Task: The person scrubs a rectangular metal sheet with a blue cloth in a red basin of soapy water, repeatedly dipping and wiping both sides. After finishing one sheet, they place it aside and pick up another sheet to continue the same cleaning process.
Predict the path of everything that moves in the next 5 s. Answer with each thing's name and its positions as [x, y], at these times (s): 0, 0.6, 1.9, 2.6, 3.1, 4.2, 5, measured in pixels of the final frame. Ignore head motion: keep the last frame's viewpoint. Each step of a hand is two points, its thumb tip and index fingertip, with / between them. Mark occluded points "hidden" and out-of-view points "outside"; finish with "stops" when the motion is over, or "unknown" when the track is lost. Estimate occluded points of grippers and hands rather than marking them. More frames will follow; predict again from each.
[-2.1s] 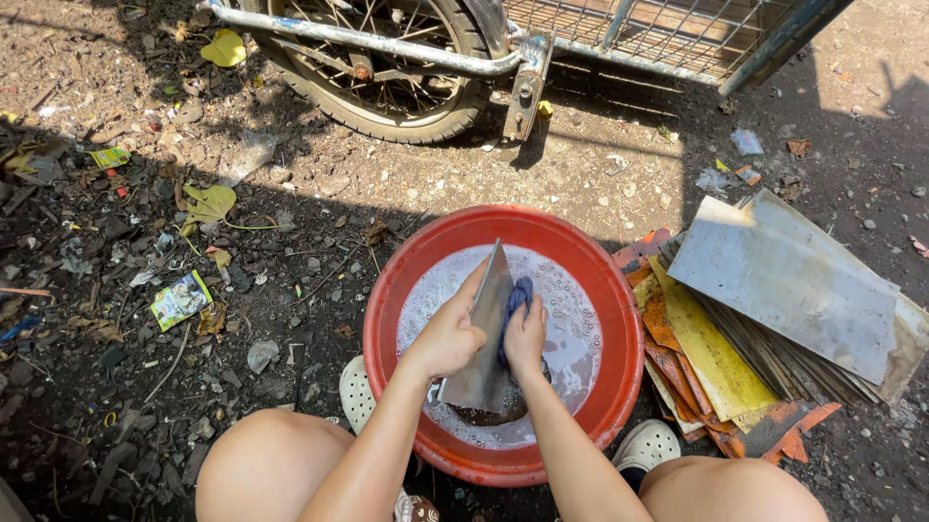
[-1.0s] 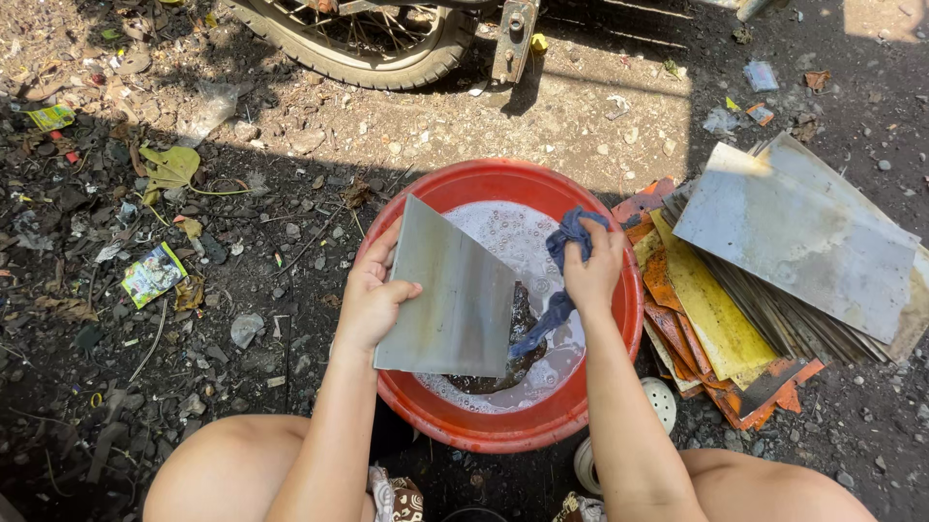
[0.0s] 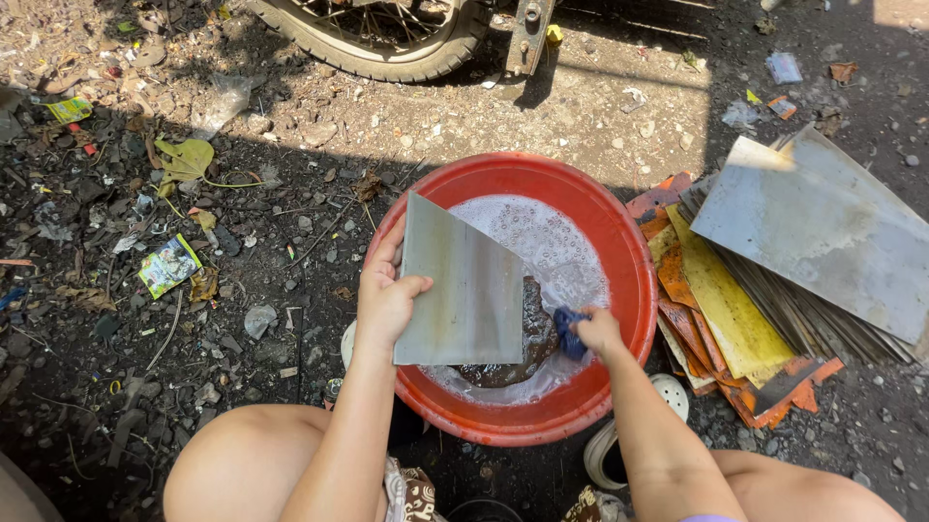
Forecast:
rectangular gray metal sheet: [459, 287] [460, 286] [460, 302] [473, 272] [507, 258] [508, 278] [503, 276]
blue cloth: [570, 329] [469, 260] [520, 282] [480, 303] [514, 255] [516, 232] [582, 222]
left hand: [426, 279]/[411, 215] [441, 233]/[444, 209] [438, 283]/[422, 225] [446, 236]/[478, 214] [515, 324]/[505, 247] [481, 278]/[485, 254] [463, 280]/[463, 255]
right hand: [572, 327]/[576, 310] [476, 264]/[484, 244] [524, 300]/[531, 272] [481, 316]/[486, 280] [513, 260]/[517, 228] [516, 269]/[488, 231] [567, 218]/[578, 185]

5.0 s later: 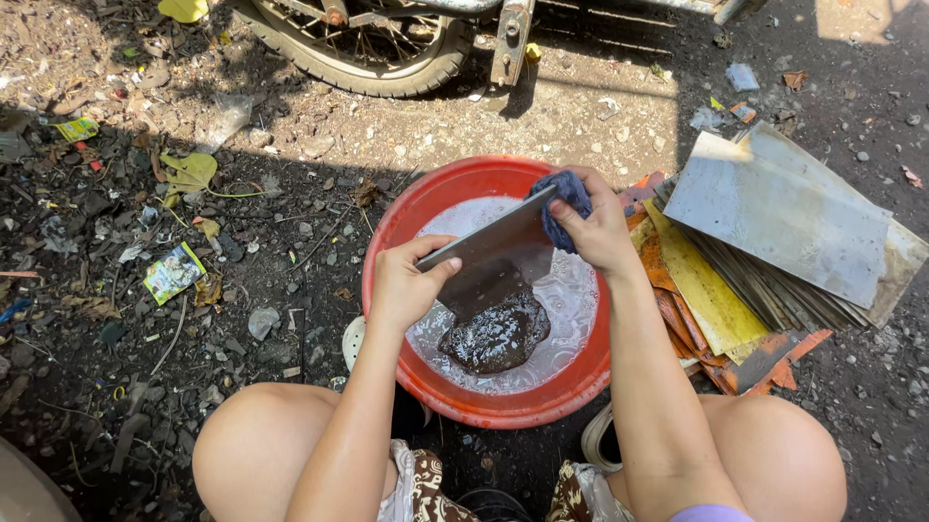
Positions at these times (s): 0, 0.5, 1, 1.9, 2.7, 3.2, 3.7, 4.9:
rectangular gray metal sheet: [493, 254] [532, 264] [520, 272] [552, 263] [509, 272] [500, 276] [557, 258] [514, 253]
blue cloth: [562, 203] [497, 230] [517, 239] [489, 240] [602, 236] [606, 248] [594, 199] [602, 213]
left hand: [457, 259]/[457, 236] [478, 254]/[471, 238] [480, 265]/[476, 251] [469, 264]/[470, 242] [450, 265]/[451, 244] [421, 274]/[414, 257] [521, 269]/[519, 252] [481, 249]/[473, 235]
right hand: [548, 200]/[557, 171] [486, 250]/[488, 216] [519, 233]/[520, 210] [494, 239]/[494, 213] [612, 231]/[624, 212] [598, 238]/[606, 222] [589, 214]/[596, 177] [589, 201]/[595, 182]

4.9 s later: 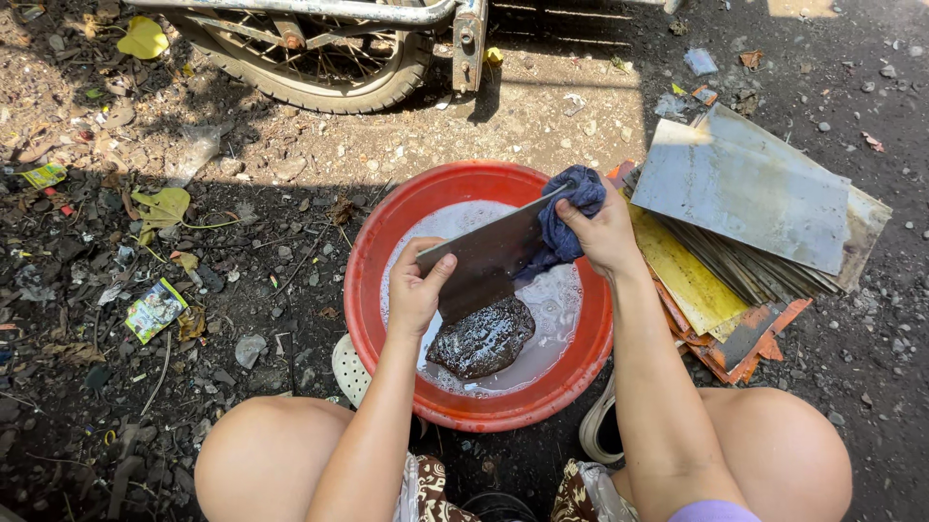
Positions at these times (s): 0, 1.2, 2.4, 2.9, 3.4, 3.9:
rectangular gray metal sheet: [486, 258] [429, 280] [458, 280] [456, 269] [437, 280] [452, 266]
blue cloth: [568, 210] [482, 284] [515, 301] [430, 269] [493, 267] [521, 301]
left hand: [453, 257]/[445, 244] [384, 276]/[366, 239] [425, 286]/[415, 262] [412, 266]/[405, 250] [403, 294]/[392, 268] [413, 283]/[399, 265]
right hand: [554, 201]/[558, 181] [479, 283]/[490, 276] [509, 308]/[519, 299] [434, 302]/[433, 273] [497, 274]/[500, 247] [537, 269]/[533, 253]

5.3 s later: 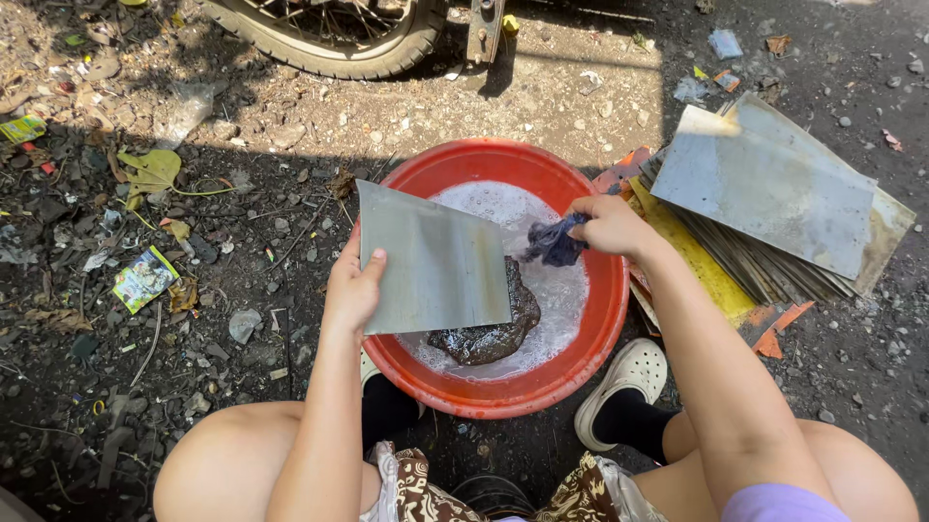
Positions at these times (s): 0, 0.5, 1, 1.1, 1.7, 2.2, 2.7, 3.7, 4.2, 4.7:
rectangular gray metal sheet: [433, 264] [427, 275] [434, 263] [434, 266] [459, 259] [470, 260] [489, 255] [452, 291] stops
blue cloth: [556, 241] [423, 251] [504, 281] [505, 292] [502, 196] [537, 225] [587, 261] [550, 284] [447, 252] [456, 247]
left hand: [384, 249]/[366, 214] [396, 270]/[379, 216] [398, 289]/[374, 224] [401, 286]/[391, 236] [420, 298]/[413, 248] [424, 294]/[426, 250] [429, 251]/[414, 237] [402, 287]/[360, 223] [416, 296]/[409, 225] [423, 275]/[405, 241]
right hand: [575, 233]/[569, 224] [444, 230]/[440, 206] [485, 275]/[491, 260] [490, 285]/[494, 273] [505, 184]/[493, 176] [554, 218]/[544, 211] [604, 249]/[597, 251] [561, 262]/[542, 266] [445, 264]/[448, 234] [450, 260]/[456, 231]

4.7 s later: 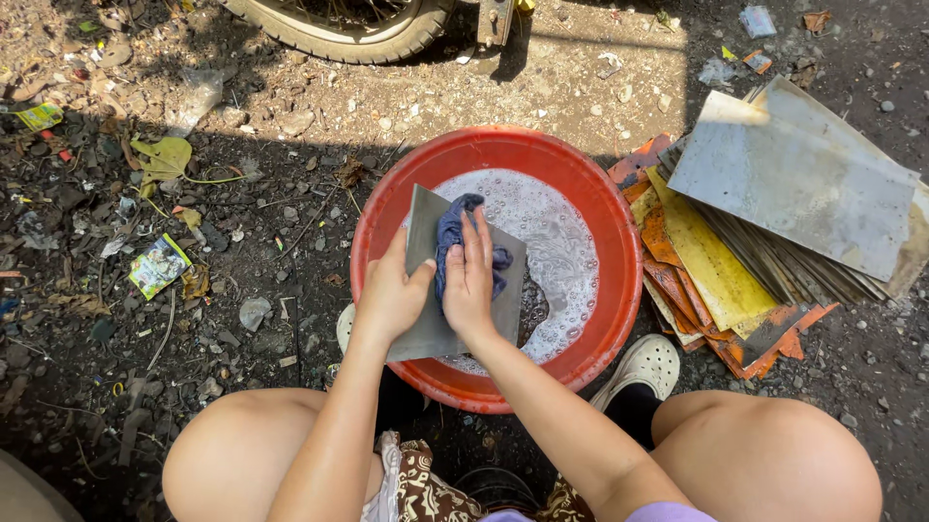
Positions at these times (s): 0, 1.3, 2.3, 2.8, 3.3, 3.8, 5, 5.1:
rectangular gray metal sheet: [453, 281] [517, 15] [516, 72] [503, 58] [488, 54] stops
stained rectangular gray metal sheet: [794, 184] [794, 184] [683, 68] [669, 73] [609, 107] [444, 152] [430, 262] [433, 261]
blue cloth: [462, 239] [561, 282] [561, 282] [561, 282] [561, 282] [561, 282] [510, 240] [460, 239]
left hand: [427, 267]/[410, 231] [495, 2]/outside [510, 45]/[526, 34] [505, 21]/[526, 6] [501, 152]/[500, 142] [385, 184]/[370, 161] [413, 254]/[398, 228] [413, 257]/[400, 227]
right hand: [456, 252]/[462, 223] [680, 197]/[679, 206] [589, 152]/[598, 139] [582, 160]/[588, 146] [533, 193]/[536, 182] [562, 248]/[557, 243] [523, 248]/[523, 236] [476, 263]/[478, 244]

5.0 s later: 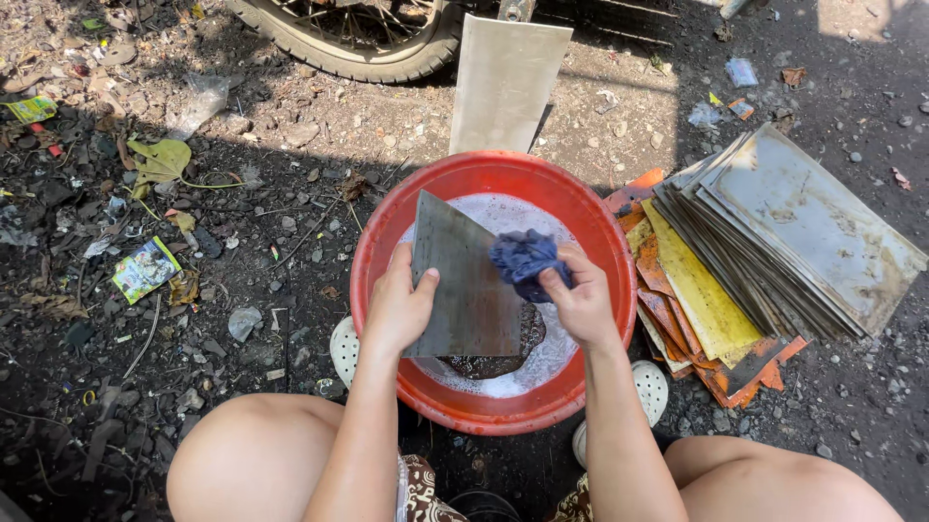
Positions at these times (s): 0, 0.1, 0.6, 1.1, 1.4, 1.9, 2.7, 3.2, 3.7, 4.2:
stained rectangular gray metal sheet: [464, 286] [466, 285] [459, 273] [468, 277] [473, 270] [466, 276] [462, 280] [473, 253] [465, 240] [465, 251]
blue cloth: [527, 262] [483, 262] [483, 252] [484, 290] [471, 231] [517, 286] [502, 319] [481, 246] [539, 255] [537, 302]
left hand: [434, 274]/[418, 247] [433, 277]/[420, 247] [418, 283]/[408, 248] [424, 284]/[412, 250] [430, 283]/[414, 248] [428, 283]/[411, 248] [415, 286]/[405, 248] [431, 276]/[418, 238] [421, 274]/[406, 237] [422, 271]/[408, 234]
right hand: [539, 270]/[538, 259] [499, 285]/[500, 266] [479, 261]/[490, 245] [478, 298]/[486, 284] [473, 246]/[478, 232] [514, 297]/[519, 292] [499, 327]/[508, 317] [477, 266]/[483, 251] [543, 267]/[541, 252] [543, 298]/[544, 292]

